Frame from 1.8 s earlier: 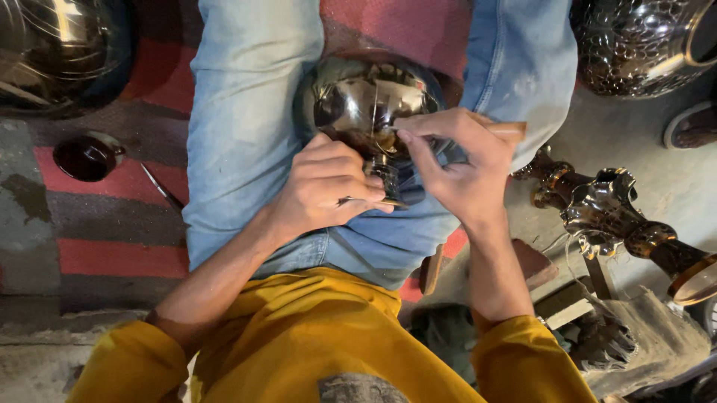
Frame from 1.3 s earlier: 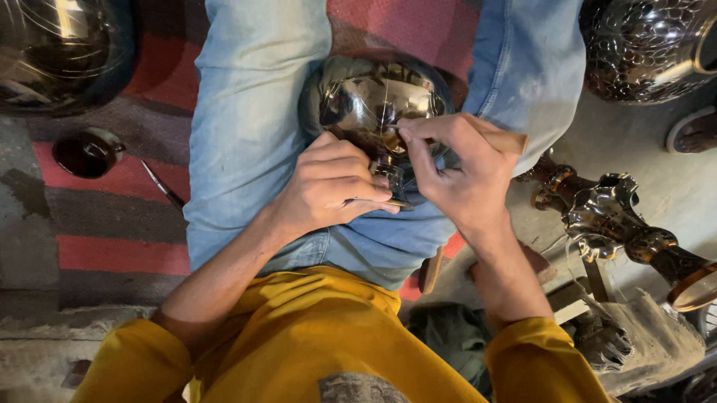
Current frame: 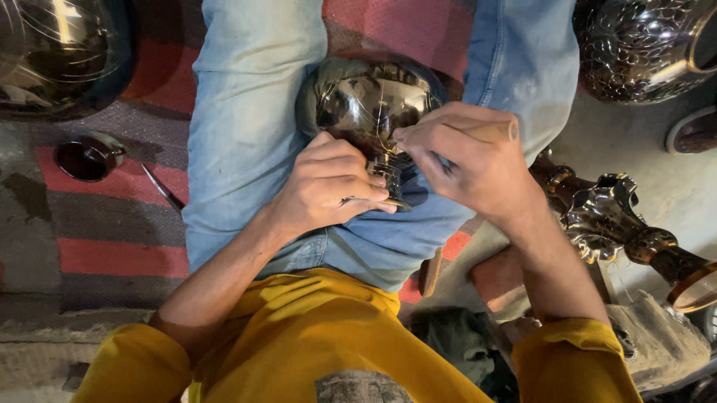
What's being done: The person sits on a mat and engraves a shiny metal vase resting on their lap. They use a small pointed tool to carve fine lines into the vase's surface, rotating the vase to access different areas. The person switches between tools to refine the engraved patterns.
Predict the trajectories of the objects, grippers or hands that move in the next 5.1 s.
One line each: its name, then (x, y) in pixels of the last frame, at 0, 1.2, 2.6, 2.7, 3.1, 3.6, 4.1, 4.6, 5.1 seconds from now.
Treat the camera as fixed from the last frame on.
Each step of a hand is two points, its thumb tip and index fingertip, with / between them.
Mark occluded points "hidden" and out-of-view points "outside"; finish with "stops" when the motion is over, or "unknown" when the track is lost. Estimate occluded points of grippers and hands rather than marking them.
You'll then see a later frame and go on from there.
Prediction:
round shiny metal vase with engraved lines: (371, 119) (378, 122) (380, 124) (380, 125) (380, 127) (380, 127) (380, 127) (379, 129) (379, 134)
wooden-handled engraving tool: (462, 137) (471, 138) (467, 184) (464, 184) (459, 190) (454, 193) (449, 193) (441, 197) (481, 183)
left hand: (391, 210)/(378, 198) (389, 210)/(380, 194) (392, 245)/(384, 198) (390, 247)/(383, 199) (389, 254)/(379, 201) (389, 257)/(380, 203) (389, 255)/(378, 201) (389, 255)/(377, 201) (419, 223)/(423, 201)
right hand: (411, 149)/(405, 141) (425, 149)/(422, 144) (427, 156)/(436, 160) (429, 153)/(437, 159) (422, 160)/(430, 167) (419, 164)/(425, 170) (414, 167)/(420, 170) (405, 169)/(411, 173) (455, 169)/(464, 169)

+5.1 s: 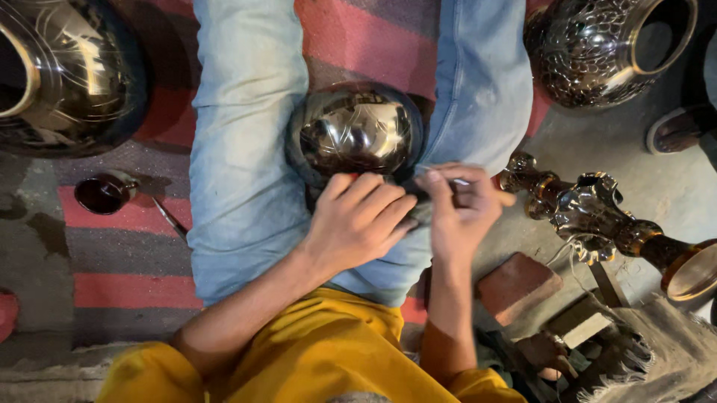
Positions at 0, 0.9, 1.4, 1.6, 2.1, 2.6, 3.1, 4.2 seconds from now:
round shiny metal vase with engraved lines: (356, 143) (353, 134) (351, 130) (351, 130) (352, 131) (354, 131) stops
wooden-handled engraving tool: (462, 184) (428, 138) (429, 131) (429, 129) (431, 127) (437, 136) (438, 147) (445, 169)
left hand: (404, 226)/(405, 203) (377, 220)/(364, 210) (377, 214)/(366, 208) (378, 216)/(363, 206) (381, 214)/(365, 204) (380, 215)/(368, 204) (383, 215)/(367, 203) (381, 206)/(372, 207)
right hand: (435, 173)/(443, 171) (384, 142)/(388, 137) (386, 140)/(394, 137) (384, 139)/(391, 134) (389, 145)/(391, 140) (396, 155)/(395, 149) (399, 163)/(400, 157) (410, 155)/(424, 157)

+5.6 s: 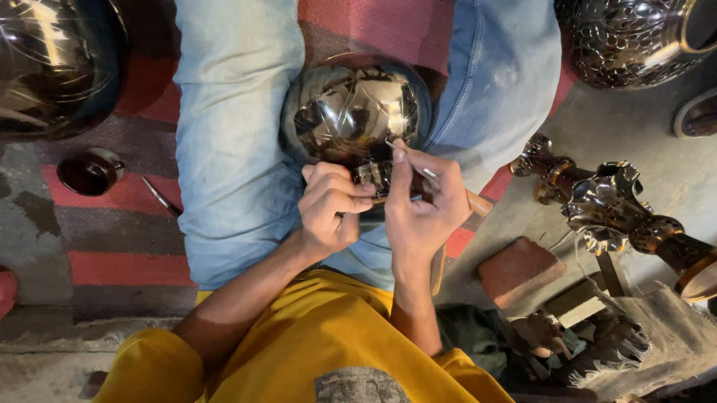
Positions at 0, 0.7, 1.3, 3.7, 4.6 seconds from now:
round shiny metal vase with gold rim: (52, 63) (52, 63) (52, 63) (52, 63) (240, 42)
wooden-handled engraving tool: (439, 179) (432, 186) (421, 188) hidden hidden
right hand: (401, 155)/(409, 160) (397, 159)/(404, 162) (382, 166)/(389, 168) unknown

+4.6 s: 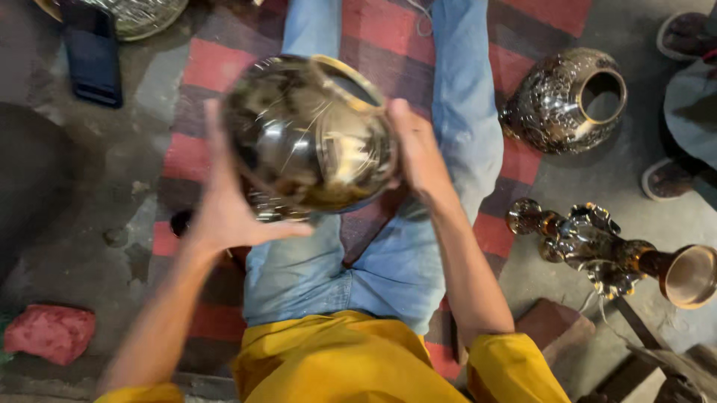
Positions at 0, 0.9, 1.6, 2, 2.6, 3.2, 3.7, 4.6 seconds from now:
round shiny metal vase with gold rim: (308, 137) (375, 196) (349, 196) (365, 193) (376, 199) stops
wooden-handled engraving tool: hidden (463, 198) (484, 271) (488, 266) stops
dark metal divider compass: hidden hidden (468, 233) (477, 230) (493, 262) (416, 248) (449, 266) (409, 252)
left hand: (306, 236)/(202, 105) (394, 247)/(329, 181) (385, 257)/(325, 193) (397, 252)/(334, 197) (406, 254)/(338, 193) (391, 252)/(339, 191) (387, 251)/(337, 191) (386, 251)/(335, 191)
right hand: (394, 92)/(369, 111) (445, 175)/(462, 186) (479, 256)/(493, 247) (476, 214)/(471, 207) (475, 246)/(491, 235) (407, 256)/(420, 230) (443, 262)/(446, 262) (402, 256)/(414, 230)

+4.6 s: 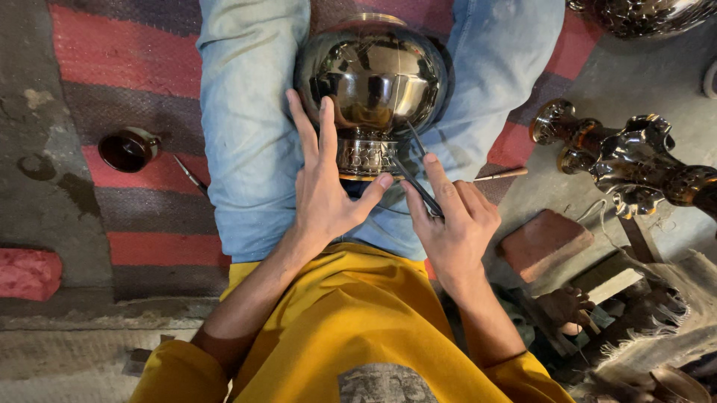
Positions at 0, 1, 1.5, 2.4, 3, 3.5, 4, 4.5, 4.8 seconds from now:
dark metal divider compass: (419, 177) (400, 160) (434, 185) (456, 169) (426, 166) (418, 160) (415, 156) (410, 148) (409, 149)
left hand: (390, 179)/(317, 95) (380, 177)/(312, 96) (382, 179)/(305, 99) (376, 171)/(299, 99) (374, 173)/(298, 102) stops
right hand: (410, 183)/(432, 153) (398, 180)/(405, 149) (420, 185)/(447, 148) (438, 176)/(474, 140) (416, 176)/(437, 142) (415, 174)/(430, 143) (414, 175)/(429, 143) (411, 175)/(421, 143) (412, 175)/(422, 141)

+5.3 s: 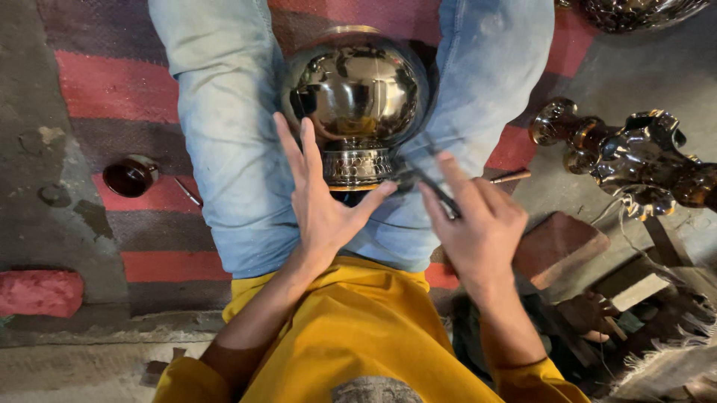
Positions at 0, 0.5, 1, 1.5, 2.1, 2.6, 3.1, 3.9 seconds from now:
dark metal divider compass: (435, 181) (439, 180) (413, 170) (410, 171) (409, 168) (407, 163) (407, 165) (474, 175)
left hand: (392, 188)/(299, 119) (344, 181)/(285, 122) (343, 182)/(284, 122) (343, 183)/(284, 124) (345, 184)/(286, 124) (344, 185)/(285, 124) (346, 182)/(285, 122) (360, 179)/(291, 124)
right hand: (425, 187)/(446, 151) (423, 188)/(451, 153) (407, 185)/(422, 150) (406, 186)/(420, 153) (406, 184)/(417, 152) (406, 181)/(415, 143) (403, 182)/(414, 144) (453, 183)/(490, 149)

